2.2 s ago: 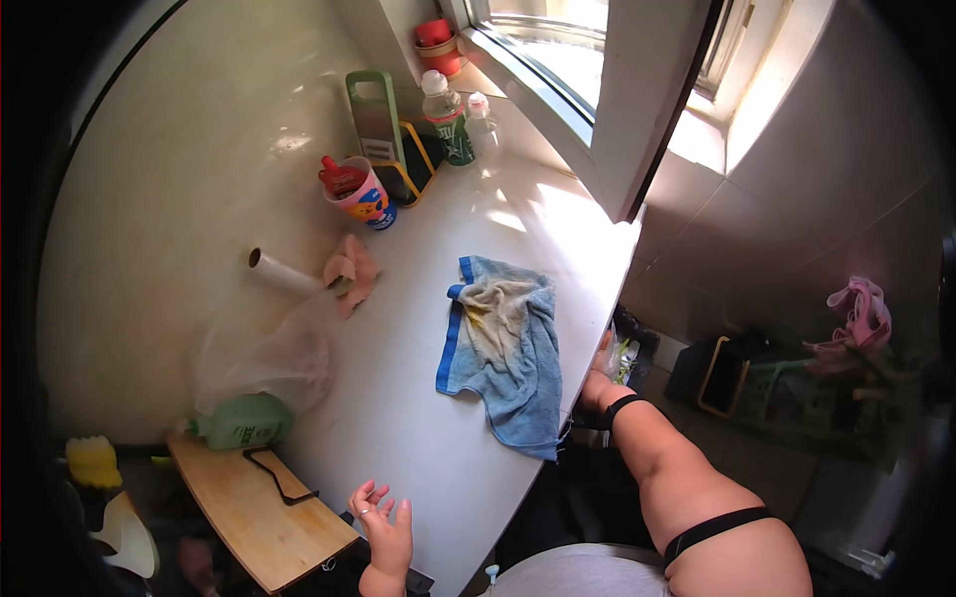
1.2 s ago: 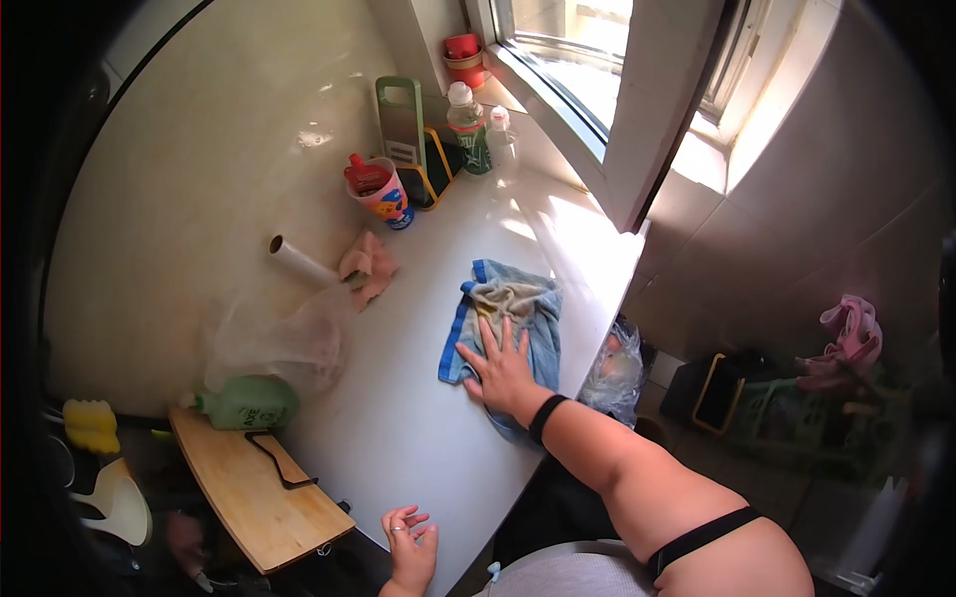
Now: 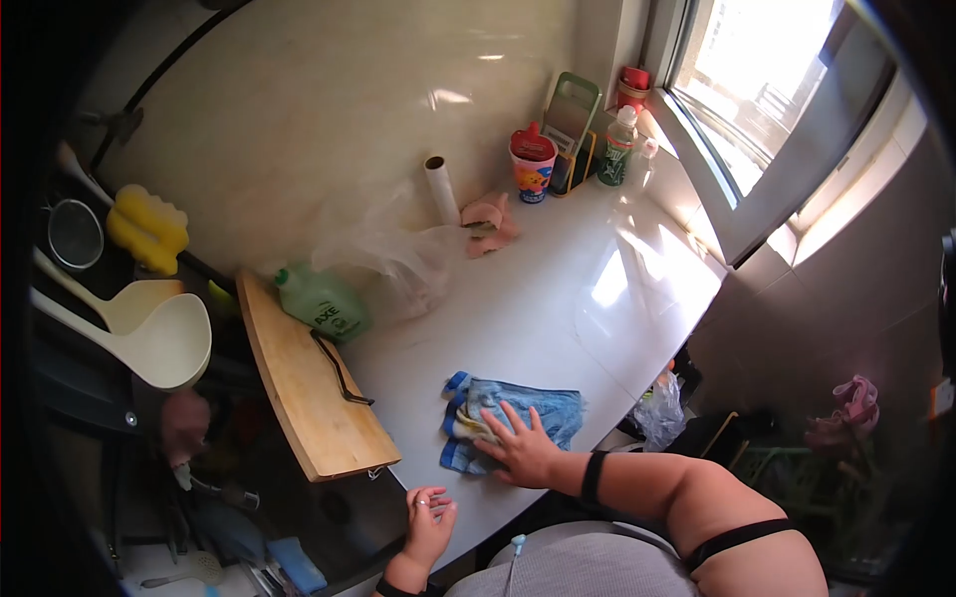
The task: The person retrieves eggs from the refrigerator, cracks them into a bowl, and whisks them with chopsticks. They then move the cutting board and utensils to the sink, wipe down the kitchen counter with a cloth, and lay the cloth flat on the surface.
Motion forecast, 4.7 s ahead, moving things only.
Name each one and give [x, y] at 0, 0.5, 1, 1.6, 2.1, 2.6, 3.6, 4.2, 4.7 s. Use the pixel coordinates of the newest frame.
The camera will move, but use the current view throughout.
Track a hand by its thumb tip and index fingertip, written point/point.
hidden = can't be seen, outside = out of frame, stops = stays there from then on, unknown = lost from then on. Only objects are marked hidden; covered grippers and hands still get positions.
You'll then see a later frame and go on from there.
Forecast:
blue dishcloth: [508, 416] [490, 330] [554, 239] [663, 265] [683, 306] [454, 427] [479, 474] [459, 508] [363, 580]
left hand: [455, 507]/[441, 492] [468, 498]/[454, 482] [497, 481]/[483, 465] [502, 495]/[490, 480] [475, 535]/[463, 525] [474, 561]/[461, 552] [477, 594]/[466, 591] outside outside
right hand: [497, 470]/[479, 440] [498, 362]/[485, 338] [555, 258]/[552, 236] [650, 267]/[660, 249] [681, 316]/[685, 298] [453, 441]/[437, 417] [494, 526]/[468, 531] [445, 564]/[419, 561] outside

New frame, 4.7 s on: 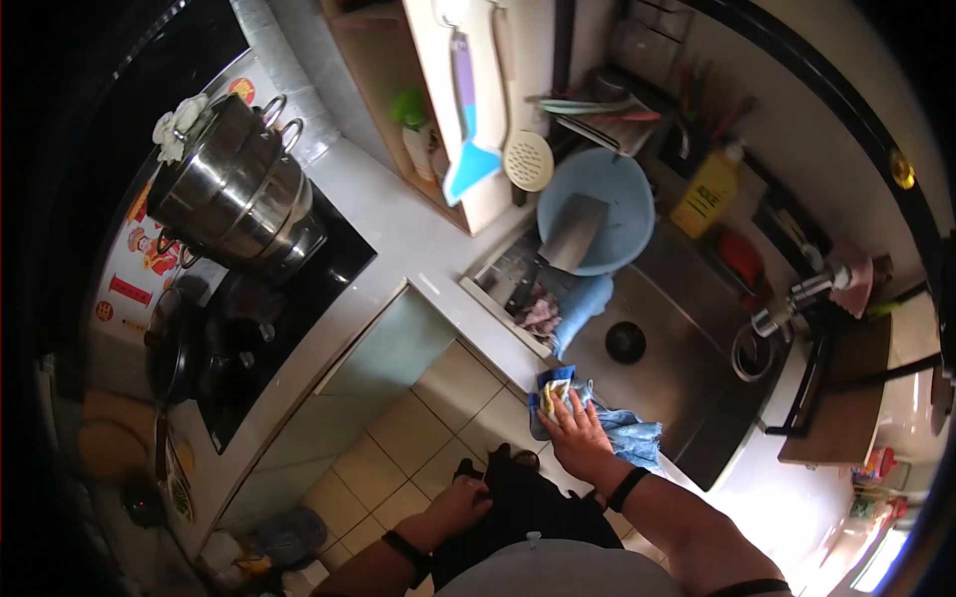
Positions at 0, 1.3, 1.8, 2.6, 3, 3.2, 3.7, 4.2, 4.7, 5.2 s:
blue dishcloth: [593, 418] [713, 521] [784, 566] [811, 511] [808, 509] [818, 531] [820, 591] [812, 542] [836, 539] [863, 537]
left hand: [489, 505]/[483, 492] [573, 507]/[573, 493] [676, 578]/[679, 565] [710, 549]/[713, 535] [709, 544]/[717, 531] [714, 550]/[720, 536] [748, 548]/[754, 534] [806, 528]/[821, 499] [849, 522]/[858, 521] [886, 527]/[881, 534]
right hand: [558, 442]/[543, 412] [688, 545]/[695, 517] [767, 575]/[784, 560] [790, 529]/[803, 515] [789, 521]/[800, 505] [804, 539]/[813, 528] outside/[815, 594] [824, 553]/[823, 540] [837, 543]/[840, 531] [851, 548]/[868, 526]

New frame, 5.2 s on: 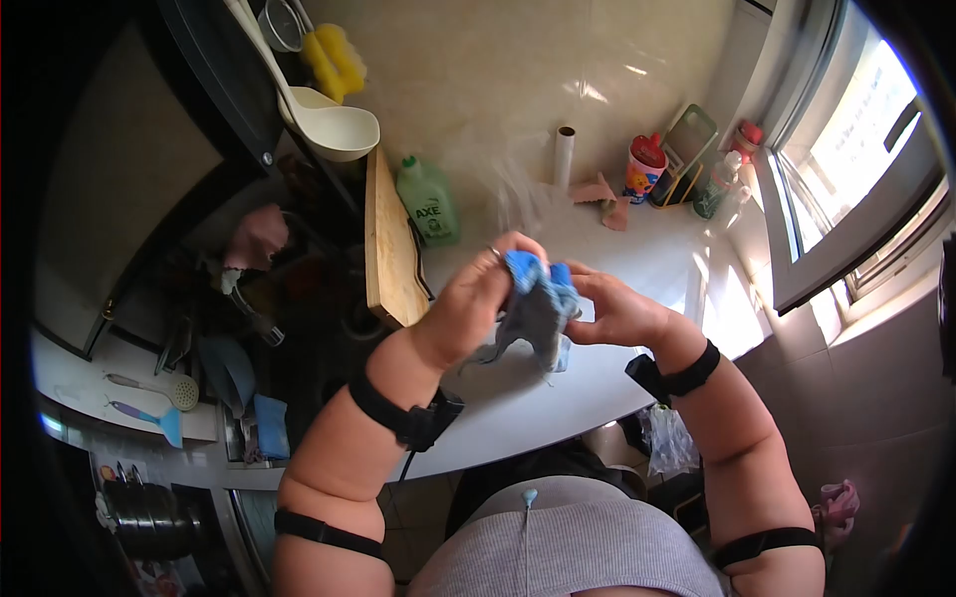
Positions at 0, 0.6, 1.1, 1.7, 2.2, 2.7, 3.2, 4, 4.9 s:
blue dishcloth: [535, 310] [528, 325] [551, 274] [554, 344] [549, 320] [545, 323] [594, 323] [591, 358] [551, 353]
left hand: [521, 262]/[543, 270] [465, 226]/[493, 256] [476, 215]/[466, 185] [486, 432]/[485, 425] [492, 374]/[459, 346] [481, 378]/[467, 374] [477, 297]/[472, 297] [511, 418]/[508, 417] [439, 476]/[442, 475]
right hand: [570, 326]/[541, 285] [564, 359]/[540, 330] [654, 247]/[654, 230] [651, 388]/[641, 382] [635, 300]/[643, 282] [629, 325]/[637, 322] [698, 265]/[702, 273] [670, 349]/[677, 345] [528, 390]/[547, 349]

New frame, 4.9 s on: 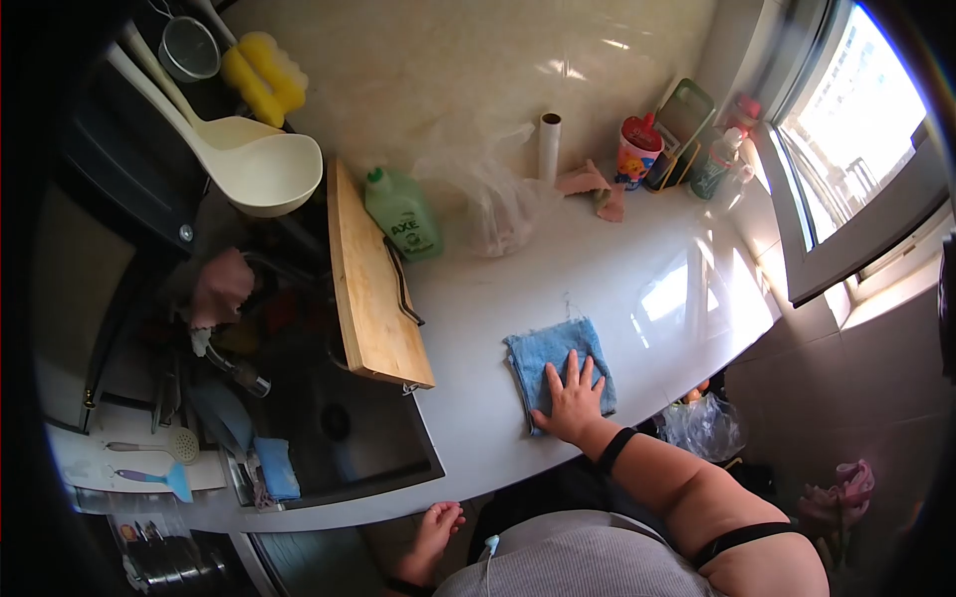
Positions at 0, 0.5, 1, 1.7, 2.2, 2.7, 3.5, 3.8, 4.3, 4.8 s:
blue dishcloth: [557, 367] [558, 366] [450, 396] [719, 360] [664, 359] [628, 347] [745, 268] [749, 278] stops
clear crinkled plastic bag: [702, 427] [702, 427] [702, 427] [702, 427] [702, 427] [702, 427] [702, 427] [702, 427] [745, 389] [729, 391]
left hand: [456, 508]/[458, 506] [447, 506]/[450, 504] [432, 517]/[435, 516] [445, 499]/[448, 498] [466, 476]/[466, 475] [501, 459]/[499, 460] [527, 455]/[523, 455] [531, 459]/[528, 458] [522, 465]/[518, 463] [503, 491]/[501, 490]
right hand: [538, 413]/[554, 365] [545, 409]/[558, 359] [463, 429]/[445, 405] [695, 380]/[708, 356] [674, 395]/[676, 377] [656, 366]/[649, 351] [761, 300]/[761, 282] [749, 404]/[766, 394] [678, 419]/[686, 404] [703, 432]/[720, 418]

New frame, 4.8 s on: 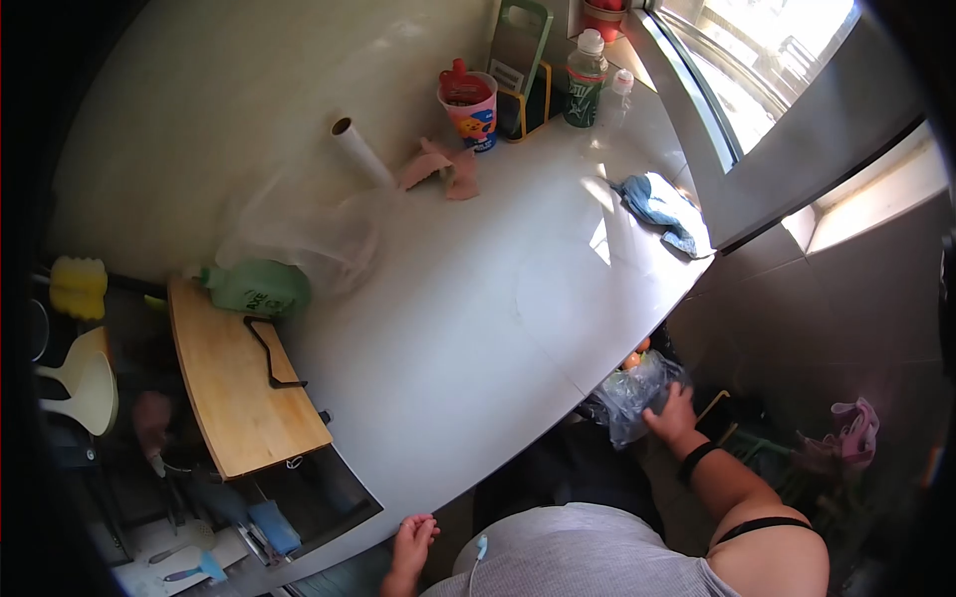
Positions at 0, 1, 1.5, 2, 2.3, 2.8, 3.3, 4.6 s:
blue dishcloth: [662, 213] [662, 213] [662, 213] [663, 214] [538, 299] [459, 421] [439, 429] [427, 401]
clear crinkled plastic bag: [633, 397] [639, 362] [619, 406] stops
left hand: [428, 521]/[429, 518] [435, 524]/[436, 519] [436, 531]/[436, 527] [430, 527]/[431, 519] [438, 459]/[439, 451] [452, 414]/[451, 407] [400, 441]/[394, 430] [414, 506]/[399, 502]
right hand: [646, 410]/[666, 387] [613, 393]/[610, 380] [644, 371]/[644, 357] [653, 240]/[653, 225] [556, 294]/[557, 295] [462, 410]/[470, 408] [478, 375]/[462, 382] [551, 409]/[561, 412]

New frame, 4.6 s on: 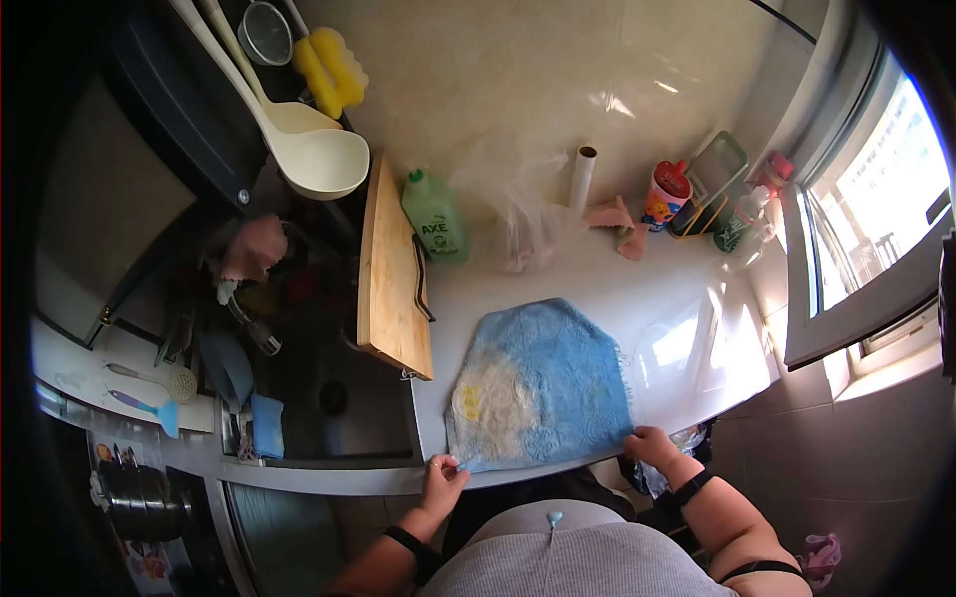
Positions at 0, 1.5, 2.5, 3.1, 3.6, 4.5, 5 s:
blue dishcloth: [541, 388] [558, 268] [522, 388] [504, 396] [504, 396] [542, 368] [539, 370]
left hand: [467, 472]/[454, 463] [384, 298]/[372, 285] [466, 500]/[462, 485] [389, 507]/[381, 495] [402, 472]/[402, 453] [513, 346]/[490, 321] [459, 457]/[444, 446]
right hand: [626, 439]/[628, 447] [737, 265]/[723, 261] [613, 443]/[613, 434] [581, 446]/[574, 433] [590, 369]/[587, 352] [615, 285]/[618, 282] [623, 406]/[636, 403]

